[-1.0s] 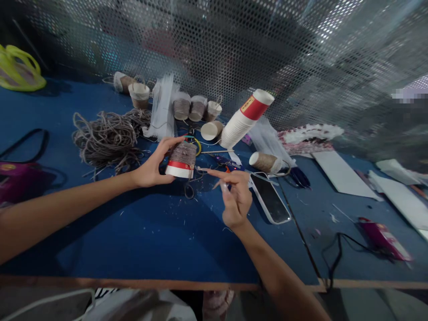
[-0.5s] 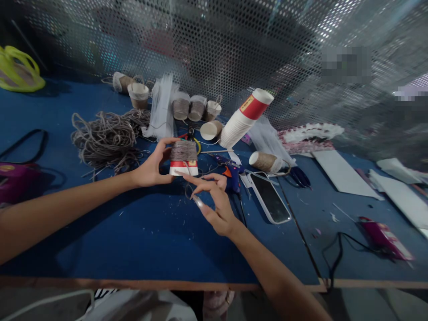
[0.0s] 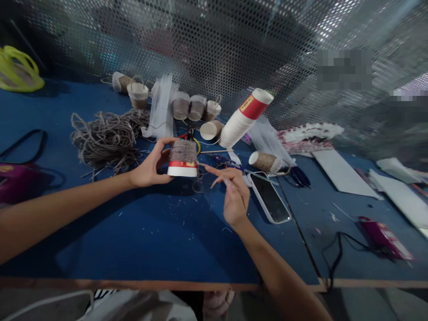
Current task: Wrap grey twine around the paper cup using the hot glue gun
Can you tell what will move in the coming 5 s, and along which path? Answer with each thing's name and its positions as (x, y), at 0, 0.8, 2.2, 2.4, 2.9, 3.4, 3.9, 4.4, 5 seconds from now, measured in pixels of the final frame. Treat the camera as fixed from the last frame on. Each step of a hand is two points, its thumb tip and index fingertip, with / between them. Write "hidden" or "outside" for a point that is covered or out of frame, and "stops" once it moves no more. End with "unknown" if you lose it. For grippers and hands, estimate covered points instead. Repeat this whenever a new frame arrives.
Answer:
twine-wrapped red and white paper cup: (183, 158) (186, 162) (191, 177) (190, 175) (189, 169) (187, 163) (187, 165) (188, 168) (183, 155)
left hand: (176, 178)/(178, 144) (175, 183)/(179, 147) (180, 195)/(194, 151) (181, 193)/(193, 152) (183, 186)/(190, 147) (179, 184)/(185, 145) (178, 186)/(183, 148) (182, 186)/(188, 151) (180, 174)/(177, 139)
right hand: (226, 178)/(215, 183) (215, 189)/(208, 192) (194, 196)/(212, 161) (193, 197)/(210, 162) (192, 208)/(196, 195) (232, 171)/(232, 177) (194, 194)/(213, 172) (202, 191)/(215, 167) (223, 171)/(233, 176)

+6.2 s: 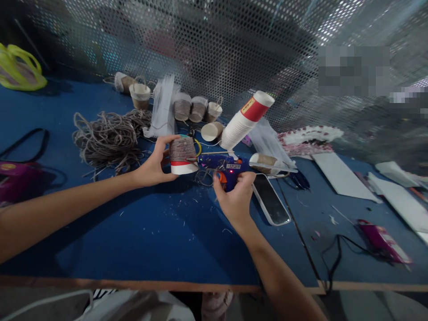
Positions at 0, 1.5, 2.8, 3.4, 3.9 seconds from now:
blue hot glue gun: (227, 166) (229, 165) (233, 164) (240, 163) (235, 170)
right hand: (215, 174)/(236, 178) (221, 174)/(238, 177) (226, 174)/(243, 177) (225, 166)/(248, 171) (213, 189)/(214, 181)

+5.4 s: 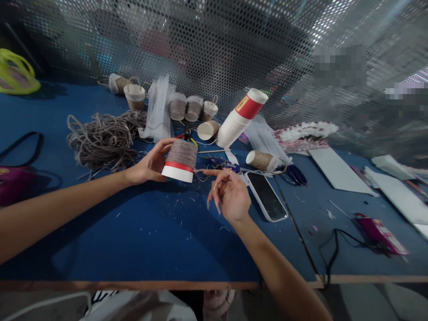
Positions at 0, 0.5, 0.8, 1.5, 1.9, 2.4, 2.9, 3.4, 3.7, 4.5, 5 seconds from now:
twine-wrapped red and white paper cup: (181, 160) (185, 176) (188, 176) (185, 164) (182, 158) (153, 136) (177, 152) stops
left hand: (171, 182)/(179, 142) (176, 192)/(186, 156) (179, 192)/(191, 153) (178, 183)/(183, 145) (178, 180)/(179, 138) (162, 163)/(136, 125) (176, 175)/(165, 135) (176, 177)/(170, 136) (176, 174)/(172, 135) (175, 177)/(170, 135) (174, 176)/(166, 135)
right hand: (229, 170)/(219, 184) (186, 202)/(212, 158) (189, 195)/(207, 160) (212, 186)/(211, 184) (228, 162)/(241, 168) (228, 166)/(249, 162) (220, 170)/(255, 165) (217, 175)/(247, 168) (218, 175)/(245, 166) (220, 175)/(247, 165) (222, 174)/(249, 165)

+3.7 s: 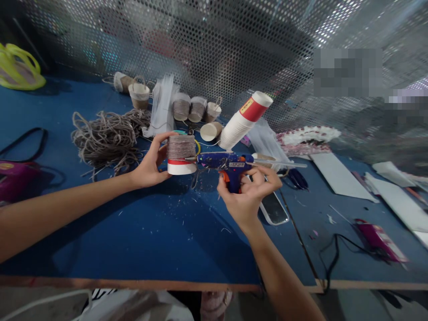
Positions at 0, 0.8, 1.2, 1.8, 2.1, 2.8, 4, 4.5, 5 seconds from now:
twine-wrapped red and white paper cup: (182, 154) (181, 154) (180, 152) (178, 151) (178, 150) (181, 157) (183, 163) stops
blue hot glue gun: (229, 164) (230, 164) (232, 163) (233, 162) (232, 162) (233, 170) (234, 177) stops
left hand: (179, 174)/(177, 136) (178, 177)/(175, 136) (177, 176)/(171, 135) (175, 176)/(168, 134) (174, 177)/(167, 134) (174, 180)/(178, 135) (174, 182)/(185, 142) (172, 180)/(186, 145) (171, 180)/(185, 145)
right hand: (221, 176)/(250, 168) (223, 176)/(251, 168) (226, 176)/(254, 168) (227, 174)/(254, 166) (227, 174)/(253, 165) (223, 169)/(244, 164) (219, 188)/(221, 189) (197, 193)/(200, 192) (197, 198)/(201, 197)

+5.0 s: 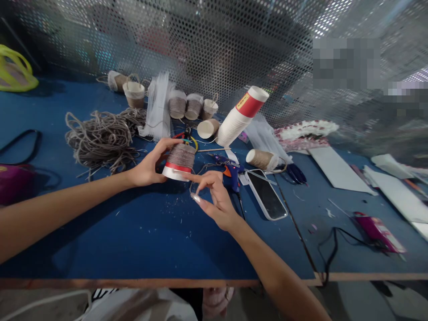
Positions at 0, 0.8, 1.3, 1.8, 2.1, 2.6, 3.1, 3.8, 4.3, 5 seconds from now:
twine-wrapped red and white paper cup: (179, 161) (181, 158) (182, 158) (181, 160) (180, 160) (179, 160) (178, 159) (181, 168) (188, 178) (183, 173)
left hand: (168, 179)/(181, 143) (176, 178)/(177, 142) (178, 181)/(177, 142) (176, 184)/(178, 143) (176, 184)/(177, 142) (174, 184)/(177, 144) (172, 181)/(177, 143) (176, 190)/(183, 150) (177, 201)/(193, 152) (177, 191)/(191, 153)
right hand: (195, 195)/(198, 194) (213, 185)/(220, 182) (201, 192)/(204, 194) (226, 177)/(222, 182) (234, 175)/(228, 181) (219, 178)/(213, 188) (231, 171)/(225, 179) (191, 195)/(224, 159) (184, 195)/(222, 168) (184, 198)/(176, 178)

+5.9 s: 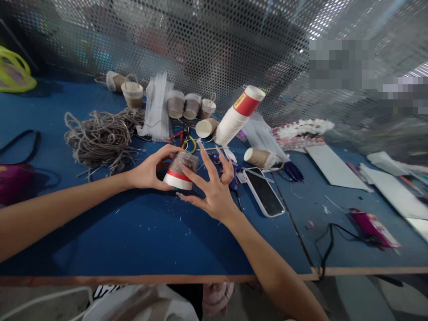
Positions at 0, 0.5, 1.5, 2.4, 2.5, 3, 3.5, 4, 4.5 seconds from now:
twine-wrapped red and white paper cup: (181, 170) (186, 175) (172, 148) (139, 128) (135, 124) (176, 149) stops
blue hot glue gun: (231, 171) (231, 171) (229, 165) (237, 159) (239, 158) (234, 153) (221, 160) stops
left hand: (175, 189)/(185, 153) (177, 193)/(190, 154) (172, 175)/(161, 133) (137, 141)/(123, 121) (133, 138)/(121, 118) (175, 172)/(166, 139) (176, 172)/(170, 135) stops
right hand: (180, 197)/(181, 167) (182, 193)/(216, 151) (220, 163)/(238, 164) (230, 160)/(252, 160) (231, 161)/(256, 159) (224, 162)/(255, 153) (213, 172)/(242, 154) stops

